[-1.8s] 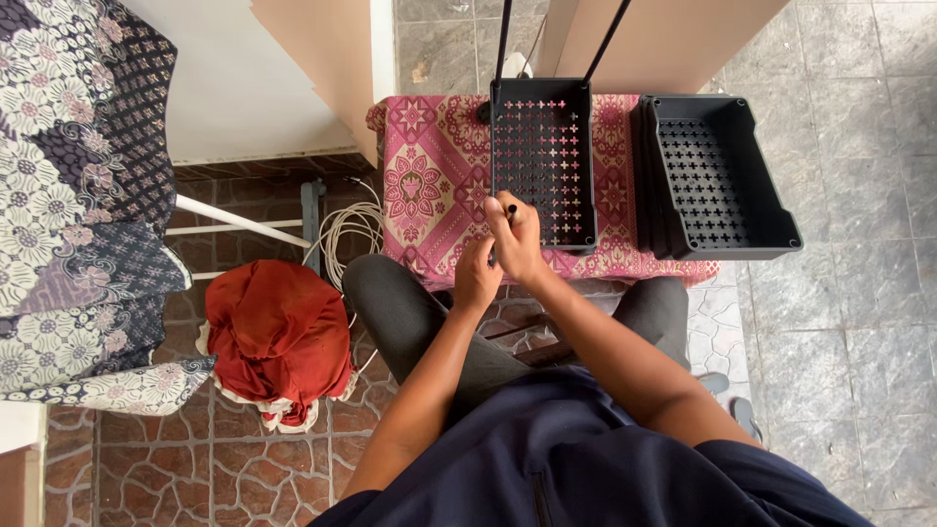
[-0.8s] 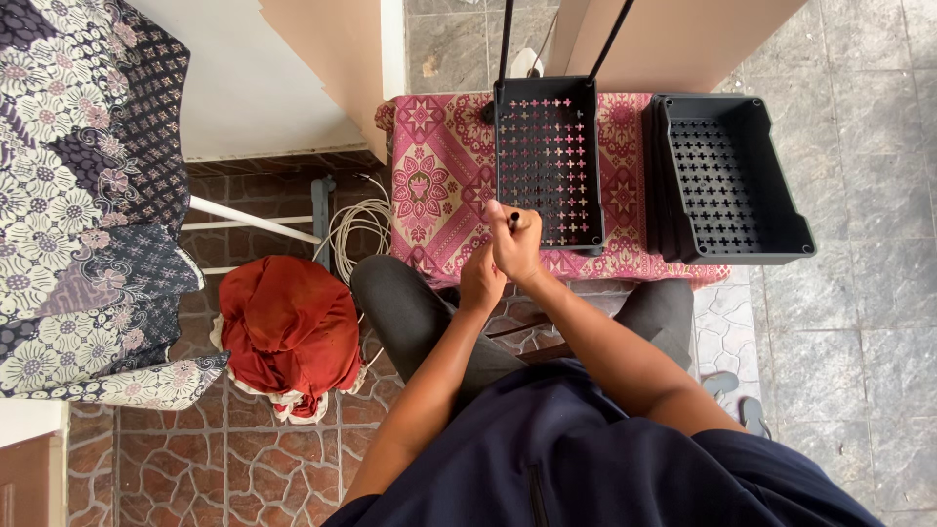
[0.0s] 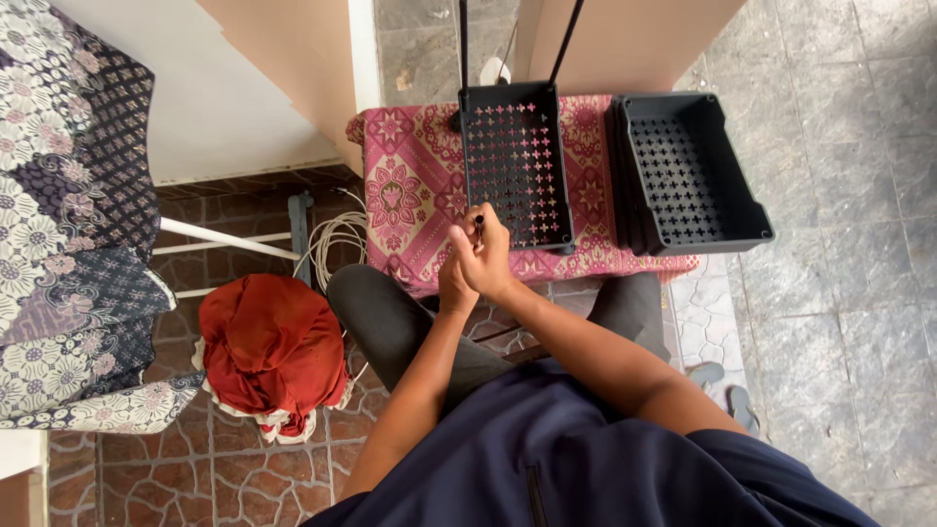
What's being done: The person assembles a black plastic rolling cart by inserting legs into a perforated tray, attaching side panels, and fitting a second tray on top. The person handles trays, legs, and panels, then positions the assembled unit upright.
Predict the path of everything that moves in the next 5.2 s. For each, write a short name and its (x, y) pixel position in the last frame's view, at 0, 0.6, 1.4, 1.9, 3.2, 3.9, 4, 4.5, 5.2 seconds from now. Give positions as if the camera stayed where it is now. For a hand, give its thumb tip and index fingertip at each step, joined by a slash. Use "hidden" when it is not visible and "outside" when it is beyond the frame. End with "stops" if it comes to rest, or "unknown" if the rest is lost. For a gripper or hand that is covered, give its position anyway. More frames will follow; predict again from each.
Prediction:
black rod leg: (477, 231) (477, 234) (476, 229) (457, 224) stops
black rod leg: hidden hidden hidden hidden (638, 170) (680, 194) (689, 195) (592, 215) (576, 237)
left hand: (484, 255)/(477, 236) (477, 255)/(473, 248) (481, 247)/(469, 234) (563, 271)/(565, 272) (627, 222)/(653, 188) (628, 182)/(627, 168) (628, 203)/(630, 192) (558, 242)/(555, 216) (556, 241)/(552, 226)
right hand: (453, 226)/(472, 232) (455, 212)/(478, 235) (458, 245)/(470, 219) (630, 237)/(633, 228) (651, 203)/(647, 206) (742, 211)/(750, 203) (756, 194)/(769, 181) (635, 209)/(640, 191) (611, 245)/(613, 228)

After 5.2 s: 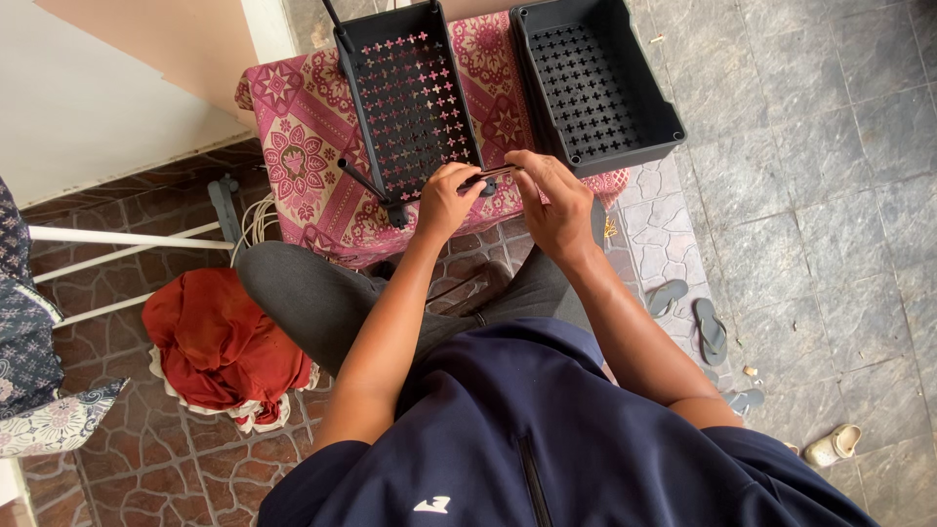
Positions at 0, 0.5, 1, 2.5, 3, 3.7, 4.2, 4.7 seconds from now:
black rod leg: (493, 173) (480, 159) (480, 156) (481, 150) (482, 154) (479, 152) (479, 152) (471, 149)
right hand: (516, 171)/(513, 152) (485, 160)/(480, 124) (477, 151)/(471, 121) (470, 119)/(484, 157) (473, 121)/(489, 157) (473, 125)/(486, 156) (473, 130)/(488, 162) (464, 129)/(476, 148)

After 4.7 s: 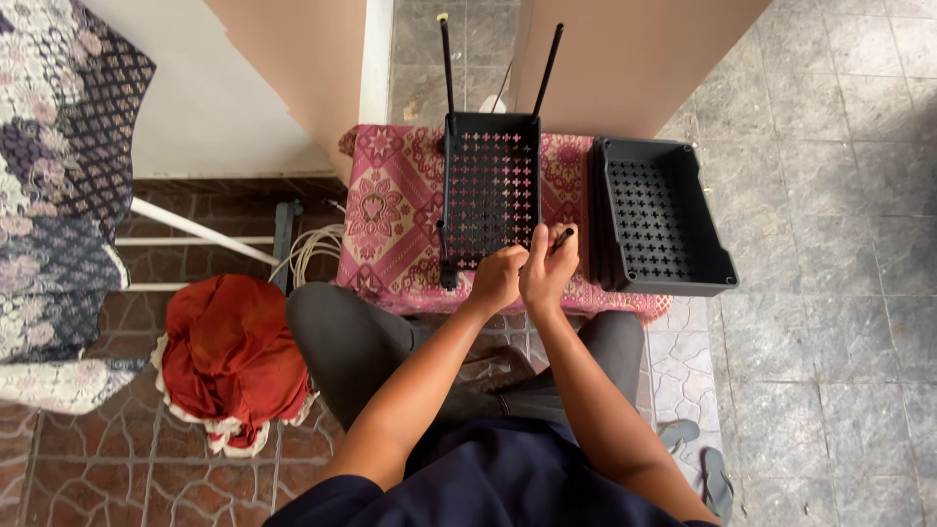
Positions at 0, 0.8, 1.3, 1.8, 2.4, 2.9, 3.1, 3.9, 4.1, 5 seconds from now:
black perforated tray: (663, 215) (663, 215) (663, 215) (663, 215) (670, 216) (674, 214) (674, 212) (643, 209) (640, 210) (663, 212)
left hand: (527, 266)/(527, 262) (525, 268)/(523, 261) (530, 267)/(525, 259) (533, 270)/(531, 245) (595, 311)/(599, 289) (561, 306)/(557, 290) (559, 309)/(557, 296) (605, 248)/(589, 229) (597, 248)/(585, 236) (592, 261)/(587, 231)
right hand: (544, 225)/(549, 243) (550, 213)/(552, 247) (541, 218)/(549, 249) (529, 237)/(542, 234) (620, 293)/(635, 267) (627, 290)/(640, 267) (628, 289)/(641, 266) (704, 257)/(698, 258) (702, 261)/(700, 265) (722, 260)/(706, 259)

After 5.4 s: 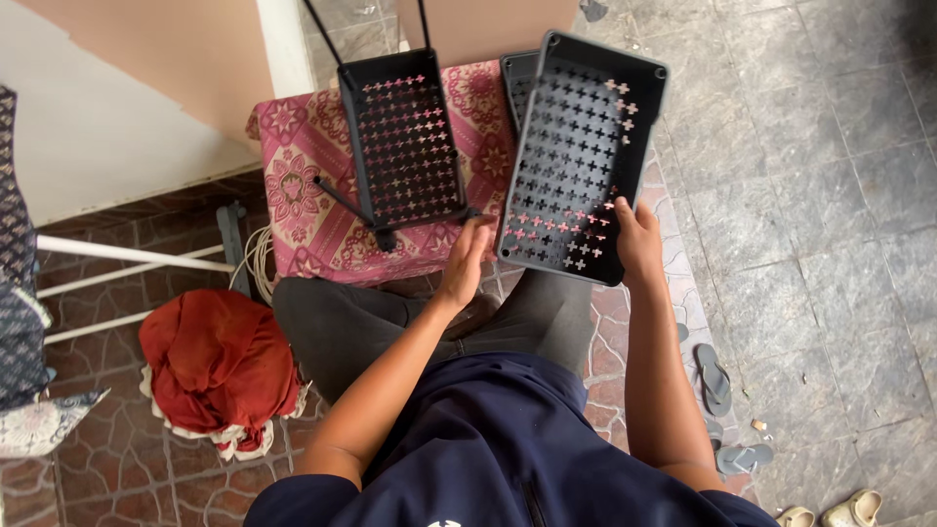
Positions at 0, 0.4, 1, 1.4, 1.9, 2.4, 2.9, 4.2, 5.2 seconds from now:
black wheeled cart base tray: (403, 142) (410, 149) (327, 177) (233, 183) (289, 174) (270, 174) (273, 169) (278, 169) (265, 159)
black rod leg: (344, 202) (344, 202) (231, 127) (136, 112) (336, 70) (292, 72) (275, 74) (297, 71) (336, 61)
black rod leg: (468, 187) (468, 187) (380, 159) (317, 189) (371, 194) (341, 202) (344, 197) (344, 190) (351, 186)
black perforated tray: (581, 157) (559, 154) (527, 155) (504, 161) (517, 175) (535, 152) (520, 144) (444, 118) (469, 119)
left hand: (481, 230)/(497, 223) (429, 224)/(439, 227) (304, 205)/(285, 208) (214, 165)/(177, 177) (287, 133)/(234, 133) (252, 146)/(219, 155) (256, 144)/(224, 153) (259, 122)/(220, 118) (437, 179)/(437, 164)
right hand: (620, 200)/(607, 200) (602, 198)/(588, 195) (574, 202)/(563, 201) (556, 203)/(544, 203) (565, 211)/(553, 207) (567, 201)/(541, 200) (531, 186)/(504, 199) (486, 141)/(477, 158) (497, 150)/(489, 156)

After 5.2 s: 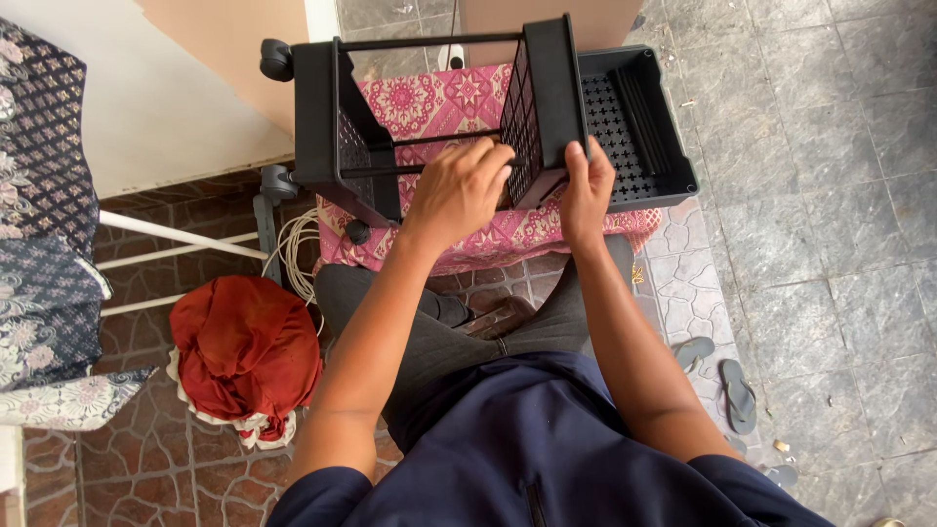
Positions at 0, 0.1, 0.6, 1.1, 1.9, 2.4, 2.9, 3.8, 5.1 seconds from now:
black wheeled cart base tray: (346, 135) (346, 141) (329, 143) (332, 141) (330, 142) (331, 144) (335, 144) (333, 148) (340, 192)
black rod leg: (432, 41) (434, 50) (403, 40) (412, 44) (411, 46) (410, 48) (420, 52) (417, 59) (432, 123)
black rod leg: (422, 168) (425, 180) (412, 180) (418, 186) (419, 187) (420, 191) (428, 192) (429, 199) (443, 260)
black perforated tray: (545, 110) (546, 115) (548, 94) (533, 96) (532, 97) (532, 98) (536, 104) (535, 106) (556, 182)
left hand: (511, 167)/(512, 152) (511, 177)/(511, 164) (503, 172)/(502, 153) (510, 177)/(505, 163) (510, 181)/(501, 167) (510, 184)/(501, 170) (512, 186)/(504, 179) (516, 190)/(509, 175) (514, 153)/(500, 97)
right hand: (570, 143)/(559, 149) (561, 152)/(559, 151) (565, 159)/(565, 144) (555, 160)/(550, 150) (543, 156)/(541, 160) (541, 158)/(539, 160) (551, 164)/(547, 154) (547, 166)/(543, 155) (560, 181)/(554, 168)

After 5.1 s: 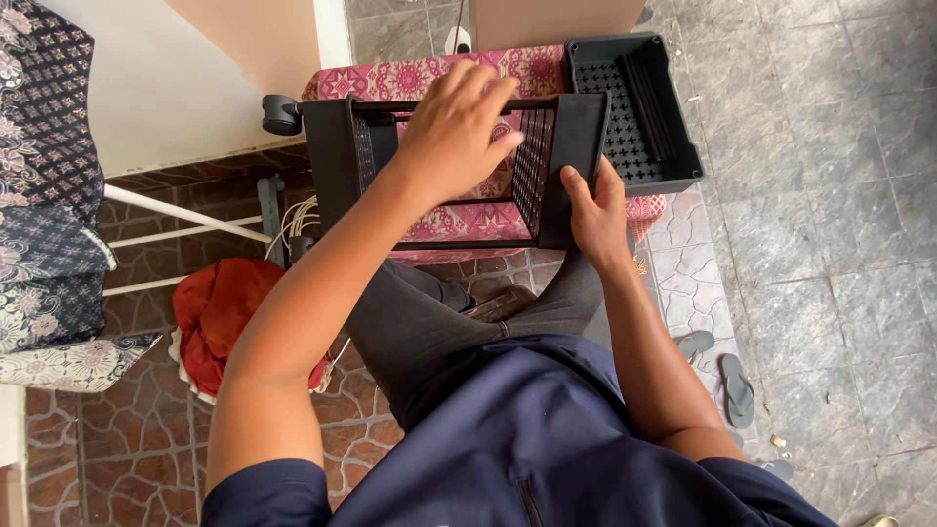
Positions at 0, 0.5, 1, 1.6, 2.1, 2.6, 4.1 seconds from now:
black wheeled cart base tray: (346, 173) (349, 177) (348, 180) (350, 197) (349, 199) (351, 199) (335, 153)
black rod leg: (439, 105) (445, 114) (443, 116) (435, 150) (436, 165) (435, 166) (411, 67)
black rod leg: (447, 244) (453, 252) (455, 253) (463, 274) (464, 280) (463, 282) (426, 216)
black perforated tray: (562, 170) (563, 179) (561, 179) (554, 183) (554, 185) (552, 188) (534, 124)
left hand: (521, 138)/(509, 81) (531, 121)/(532, 105) (529, 118)/(533, 103) (532, 145)/(521, 142) (534, 161)/(527, 151) (533, 164)/(526, 150) (508, 213)/(493, 207)
right hand: (566, 168)/(561, 156) (575, 171)/(566, 179) (573, 166)/(562, 173) (589, 138)/(575, 151) (581, 138)/(569, 163) (578, 140)/(563, 163) (547, 150)/(541, 124)

